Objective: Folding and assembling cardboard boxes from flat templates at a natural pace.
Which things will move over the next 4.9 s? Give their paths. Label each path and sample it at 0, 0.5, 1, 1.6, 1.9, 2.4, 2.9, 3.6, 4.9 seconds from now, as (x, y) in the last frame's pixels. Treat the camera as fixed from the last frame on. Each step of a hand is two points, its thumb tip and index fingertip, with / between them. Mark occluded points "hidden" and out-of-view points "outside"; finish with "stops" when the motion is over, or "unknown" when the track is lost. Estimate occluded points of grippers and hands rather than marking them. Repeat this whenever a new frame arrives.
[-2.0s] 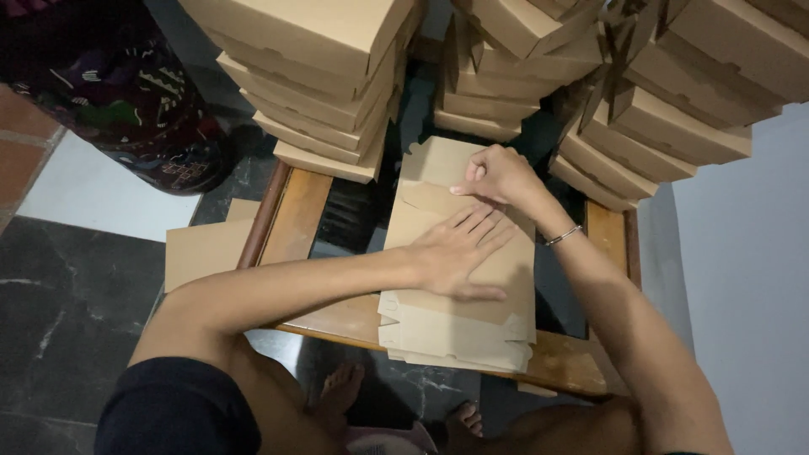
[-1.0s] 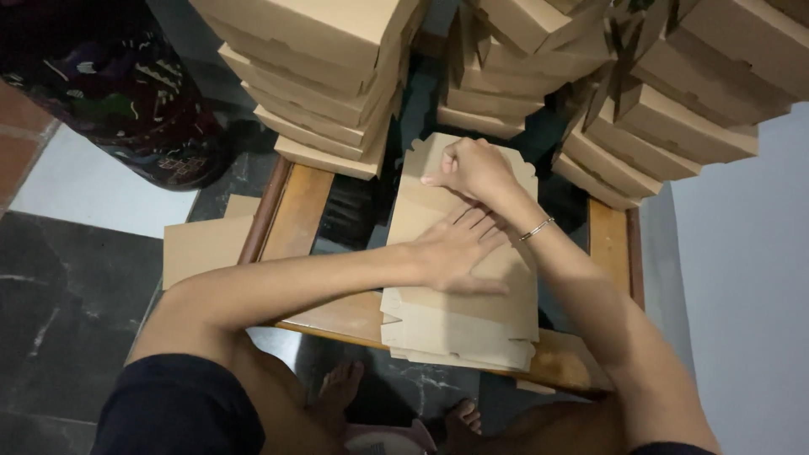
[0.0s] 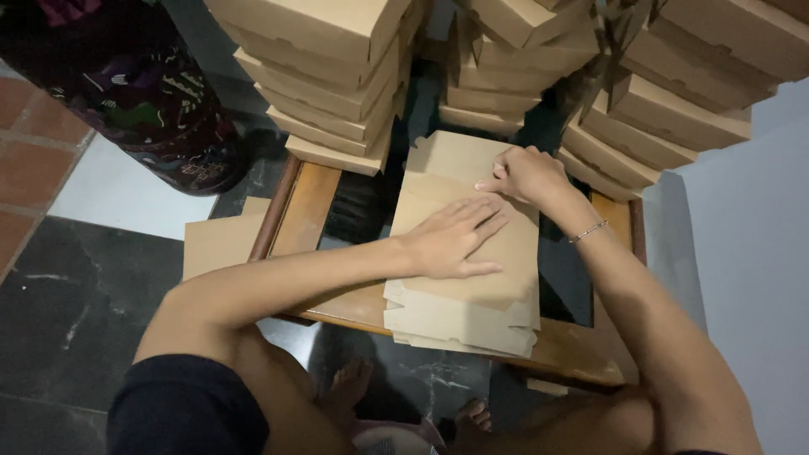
left hand: (499, 271)/(507, 216) (503, 252)/(504, 216) (554, 209)/(542, 173) (532, 212)/(523, 169) (502, 200)/(494, 160) (484, 200)/(470, 155) (524, 241)/(511, 187) (505, 228)/(505, 176) (510, 252)/(502, 189)
right hand: (485, 188)/(507, 188) (510, 193)/(531, 197) (524, 200)/(534, 202) (521, 196)/(549, 203) (518, 196)/(548, 204) (517, 195)/(545, 200) (520, 196)/(541, 203) stops

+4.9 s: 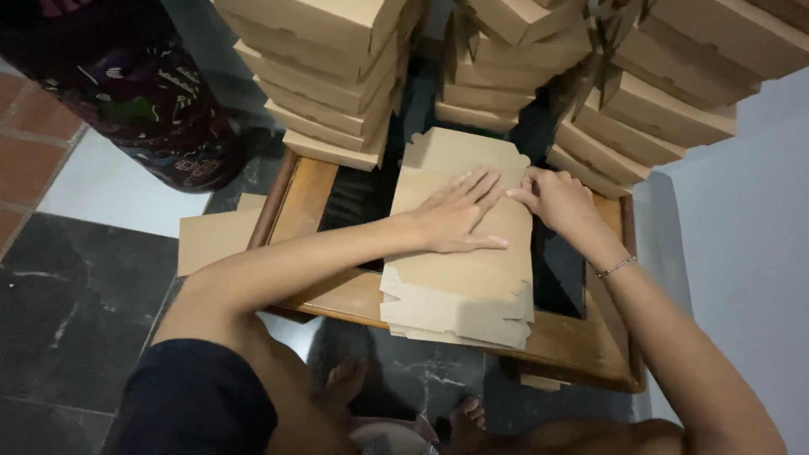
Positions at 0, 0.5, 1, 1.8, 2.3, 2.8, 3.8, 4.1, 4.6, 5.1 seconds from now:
flat brown cardboard box template: (460, 234) (462, 235) (461, 239) (472, 233) (489, 233) (489, 208) (494, 225) (504, 174) (507, 168) (541, 170)
left hand: (507, 246)/(499, 185) (505, 245)/(494, 186) (473, 224)/(460, 179) (398, 203)/(447, 179) (429, 186)/(446, 181) (436, 166)/(435, 180) (456, 200)/(457, 187) (445, 159)/(441, 148) (437, 172)/(450, 128) (436, 280)/(467, 195)
right hand: (512, 196)/(532, 203) (513, 195)/(533, 202) (511, 195)/(532, 202) (541, 207)/(539, 201) (550, 209)/(542, 200) (559, 203)/(552, 220) (552, 215)/(544, 210) (611, 169)/(564, 165) (628, 285)/(555, 231) (594, 183)/(585, 178)

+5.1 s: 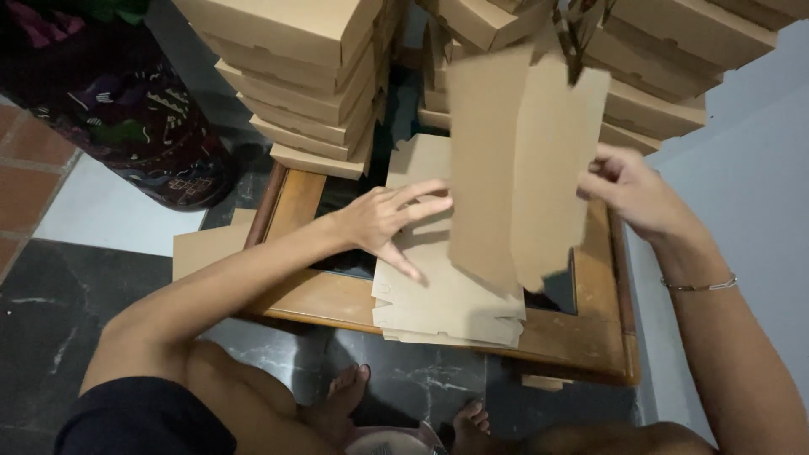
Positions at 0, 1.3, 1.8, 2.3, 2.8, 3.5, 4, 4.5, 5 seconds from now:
flat brown cardboard box template: (521, 171) (461, 238) (457, 240) (457, 242) (457, 241) (454, 246) (454, 247) stops
left hand: (423, 282)/(447, 198) (433, 168)/(446, 154) (433, 165)/(451, 147) (447, 175)/(450, 164) (449, 164)/(453, 160) (450, 165)/(448, 170) (455, 171)/(453, 168) (454, 175)/(452, 171) (463, 192)/(455, 181)
right hand: (572, 182)/(564, 178) (464, 175)/(464, 157) (475, 170)/(474, 162) (478, 168)/(477, 168) (489, 172)/(493, 176) (484, 178)/(481, 178) (483, 180)/(483, 177) (484, 181)/(482, 178) (484, 197)/(477, 187)

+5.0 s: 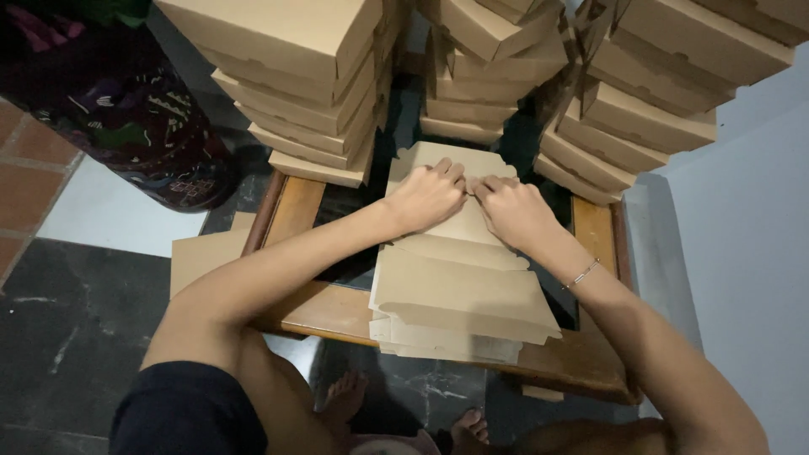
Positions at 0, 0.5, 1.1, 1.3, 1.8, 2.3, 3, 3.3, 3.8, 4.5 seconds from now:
left hand: (463, 194)/(455, 183) (469, 209)/(455, 184) (479, 255)/(462, 190) (481, 255)/(462, 193) (478, 257)/(465, 195) (473, 258)/(472, 205) (469, 258)/(466, 211) (471, 257)/(464, 213) (468, 248)/(469, 205) (468, 242)/(472, 203)
right hand: (485, 200)/(478, 190) (487, 211)/(479, 200) (511, 207)/(506, 191) (503, 202)/(497, 183) (495, 206)/(486, 184) (481, 196)/(452, 180) (459, 181)/(427, 180) (460, 179)/(415, 171) (479, 175)/(440, 181) (528, 191)/(488, 184)

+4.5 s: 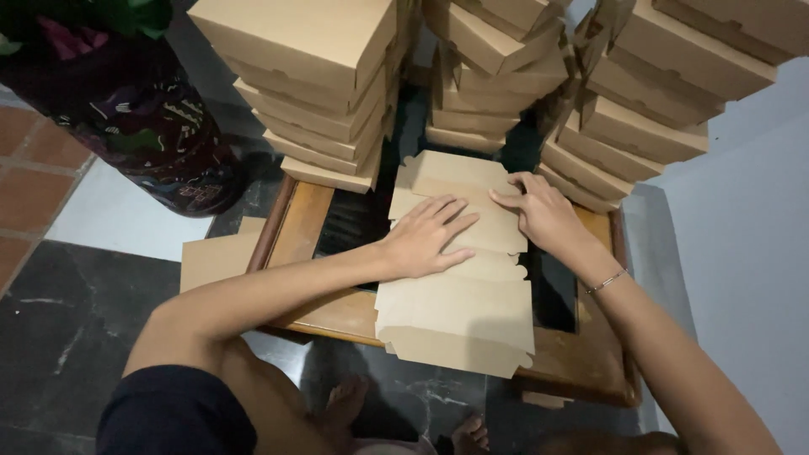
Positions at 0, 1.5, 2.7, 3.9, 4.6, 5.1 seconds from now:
flat brown cardboard box template: (456, 272) (456, 273) (450, 279) (452, 269) (509, 266) (523, 261)
left hand: (472, 254)/(475, 216) (473, 256)/(477, 217) (463, 255)/(462, 224) (440, 203)/(430, 180) (429, 184)/(434, 196) (417, 224)/(443, 208)
right hand: (530, 204)/(491, 198) (506, 209)/(488, 188) (450, 200)/(443, 180) (512, 211)/(514, 193) (551, 215)/(544, 211) (542, 204)/(540, 183)

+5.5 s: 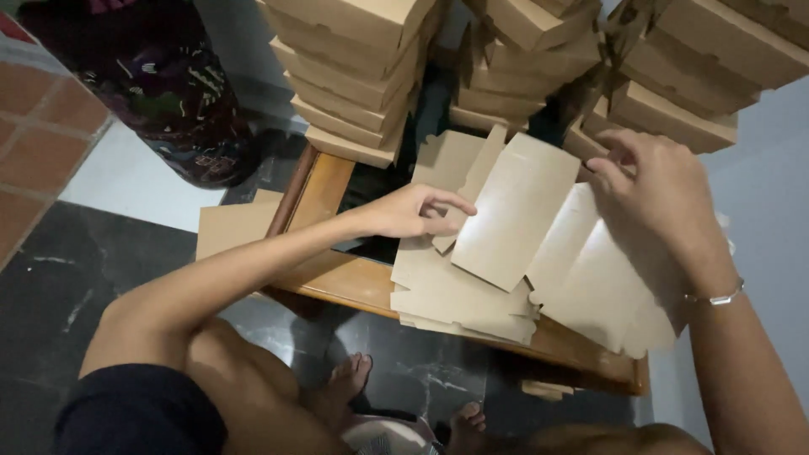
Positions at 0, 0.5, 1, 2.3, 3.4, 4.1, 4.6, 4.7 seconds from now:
flat brown cardboard box template: (569, 240) (555, 243) (552, 245) (541, 253) (544, 253) (538, 253) stops
left hand: (451, 231)/(471, 221) (432, 248)/(462, 225) (435, 257)/(436, 236) (444, 253)/(431, 255) (446, 245)/(454, 226) stops
right hand: (594, 172)/(603, 142) (501, 406)/(477, 400) (631, 443)/(593, 435) (453, 262)/(456, 261) (457, 296)/(450, 262) (456, 295)/(448, 259) (442, 293)/(432, 252) (443, 293)/(434, 254)

